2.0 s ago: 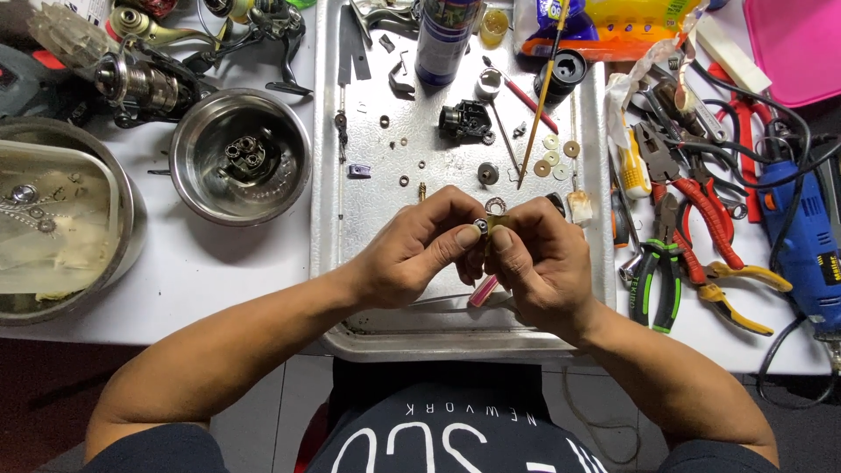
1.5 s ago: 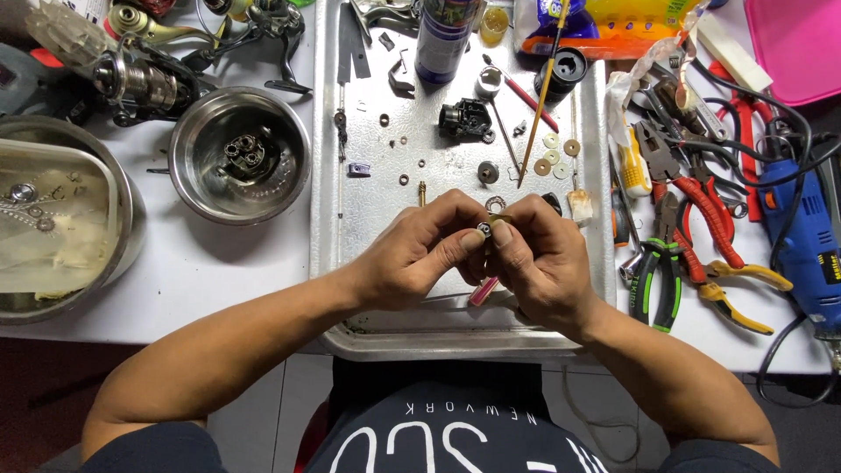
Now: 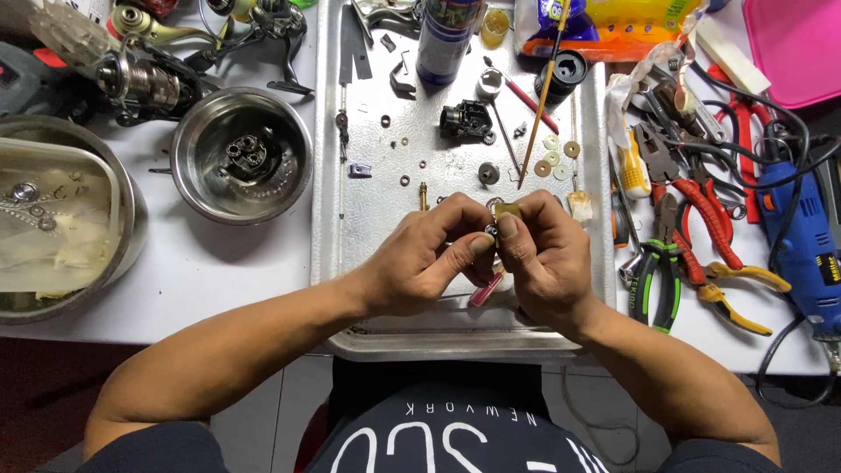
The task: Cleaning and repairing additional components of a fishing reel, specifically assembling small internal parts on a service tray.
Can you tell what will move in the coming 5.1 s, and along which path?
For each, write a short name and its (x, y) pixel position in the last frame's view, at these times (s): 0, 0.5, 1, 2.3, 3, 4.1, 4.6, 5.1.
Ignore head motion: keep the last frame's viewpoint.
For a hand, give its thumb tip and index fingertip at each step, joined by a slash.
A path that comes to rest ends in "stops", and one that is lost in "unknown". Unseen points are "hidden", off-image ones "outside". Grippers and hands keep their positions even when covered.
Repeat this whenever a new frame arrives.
small olive-gold sandpaper piece: (507, 210) (507, 210) (509, 209) (513, 207) (532, 202) (530, 180) (540, 206) (565, 198)
reel bail wire with silver and black ends: (491, 230) (492, 231) (493, 230) (496, 229) (492, 222) (472, 207) (472, 247) (503, 253)
left hand: (486, 237)/(498, 238) (488, 240)/(499, 238) (488, 241)/(497, 239) (490, 238)/(499, 236) (485, 230)/(496, 226) (460, 195)/(480, 212) (451, 188)/(473, 207) (448, 223)/(484, 236)
right hand: (506, 218)/(502, 233) (506, 220)/(504, 234) (510, 216)/(505, 232) (518, 214)/(513, 229) (536, 212)/(520, 224) (525, 193)/(528, 195) (541, 223)/(531, 228) (571, 219)/(555, 228)

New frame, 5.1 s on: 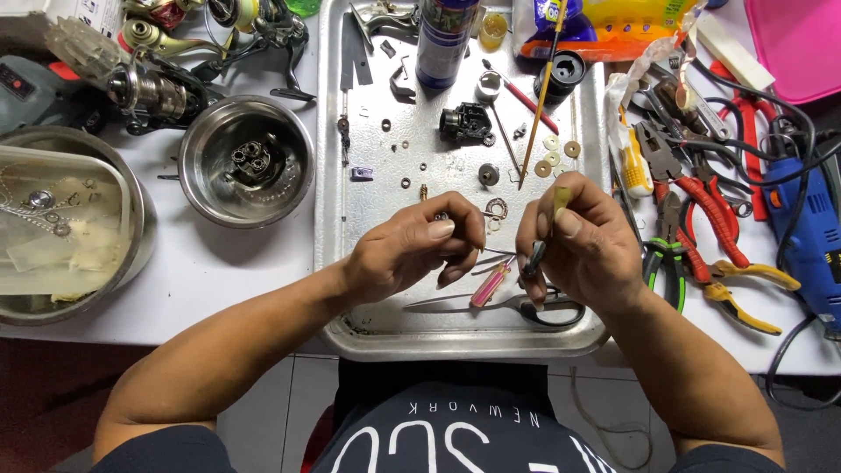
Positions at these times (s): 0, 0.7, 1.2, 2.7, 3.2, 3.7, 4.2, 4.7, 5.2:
small olive-gold sandpaper piece: (561, 197) (564, 190) (539, 197) (651, 149) (514, 231) (506, 237) stops
reel bail wire with silver and black ends: (499, 252) (497, 250) (464, 223) (507, 219) (488, 251) stops
left hand: (444, 224)/(481, 236) (450, 248)/(481, 257) (462, 238)/(480, 224) (464, 224)/(496, 222) (490, 260)/(501, 245) (484, 253)/(492, 244) (486, 251)/(491, 248) stops
right hand: (567, 218)/(552, 228) (567, 203)/(550, 213) (539, 215)/(533, 221) (634, 163)/(647, 172) (508, 246)/(516, 257) (493, 252)/(493, 264) (494, 250)/(494, 265) (502, 243)/(492, 253) (501, 240)/(492, 252)

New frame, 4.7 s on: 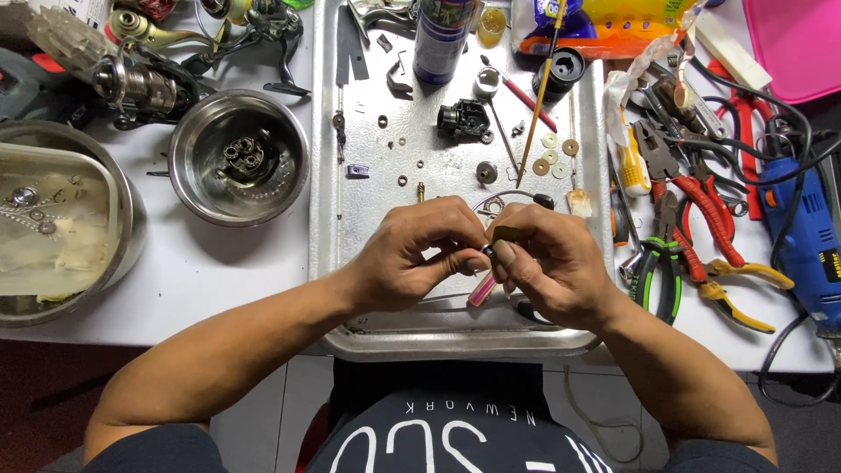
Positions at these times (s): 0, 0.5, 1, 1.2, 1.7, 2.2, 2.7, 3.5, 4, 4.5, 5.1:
small olive-gold sandpaper piece: (506, 233) (505, 232) (503, 232) (498, 230) (492, 232) (490, 229) (488, 231) (480, 239) stops

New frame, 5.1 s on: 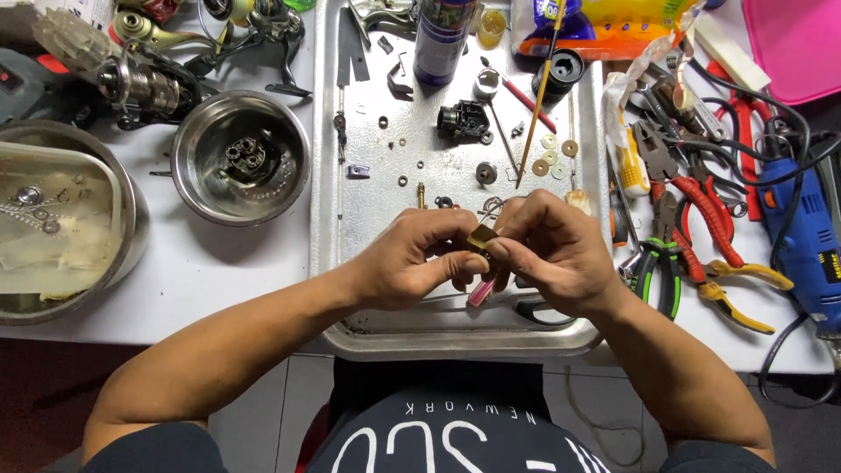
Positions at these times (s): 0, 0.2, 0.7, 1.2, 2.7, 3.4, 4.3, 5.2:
small olive-gold sandpaper piece: (482, 236) (497, 220) (485, 230) (487, 230) (503, 214) (484, 226) (537, 216) (517, 226)
reel bail wire with silver and black ends: (485, 254) (487, 248) (483, 251) (484, 250) (486, 241) (486, 248) (479, 231) (486, 260)
left hand: (485, 256)/(486, 259) (487, 253)/(491, 253) (484, 253)/(489, 256) (483, 253)/(488, 256) (482, 246)/(487, 247) (485, 251)/(490, 254) (478, 243)/(489, 241) (487, 268)/(504, 270)
right hand: (495, 250)/(501, 250) (512, 229)/(514, 233) (494, 241)/(502, 242) (496, 243)/(502, 246) (513, 226)/(515, 230) (496, 237)/(501, 237) (550, 229)/(540, 232) (529, 233)/(525, 235)

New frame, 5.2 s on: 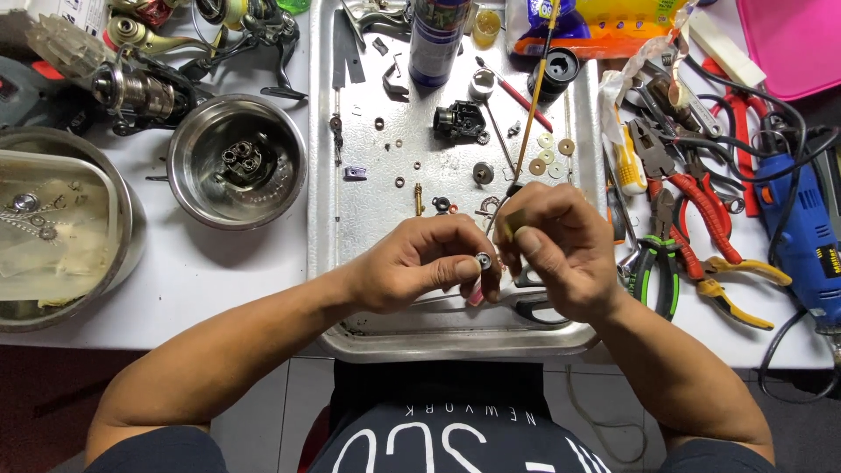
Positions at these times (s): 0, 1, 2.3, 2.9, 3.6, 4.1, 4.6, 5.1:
small olive-gold sandpaper piece: (514, 226) (506, 208) (447, 203) (447, 215) (448, 207) stops
reel bail wire with silver and black ends: (484, 260) (476, 270) (439, 220) (445, 240) (448, 233) stops
left hand: (485, 268)/(502, 270) (495, 249)/(495, 213) (452, 128)/(471, 121) (460, 139)/(486, 160) (463, 123)/(478, 150) (465, 124)/(480, 150) (470, 123)/(480, 151) (472, 124)/(484, 156)
right hand: (527, 233)/(523, 234) (521, 216)/(511, 214) (460, 216)/(454, 219) (461, 228)/(458, 232) (457, 219)/(455, 227) (457, 218)/(454, 226) stops

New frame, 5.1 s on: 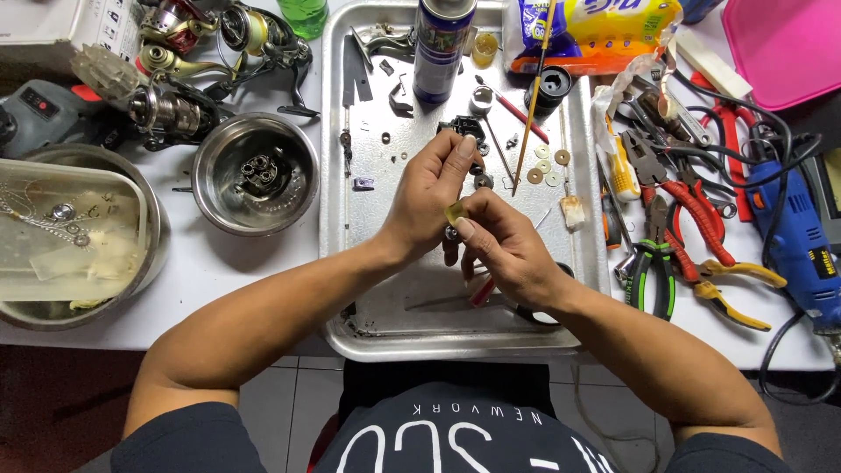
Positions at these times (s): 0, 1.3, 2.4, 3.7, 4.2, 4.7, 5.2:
left hand: (470, 136)/(482, 165) (466, 137)/(480, 161) (462, 137)/(476, 165) (451, 126)/(468, 153) (454, 131)/(468, 156) (448, 130)/(465, 156) (463, 132)/(477, 157)
right hand: (461, 224)/(452, 227) (454, 226)/(448, 241) (453, 228)/(444, 243) (453, 215)/(442, 235) (455, 216)/(449, 241) (454, 216)/(446, 241) (463, 207)/(451, 231)

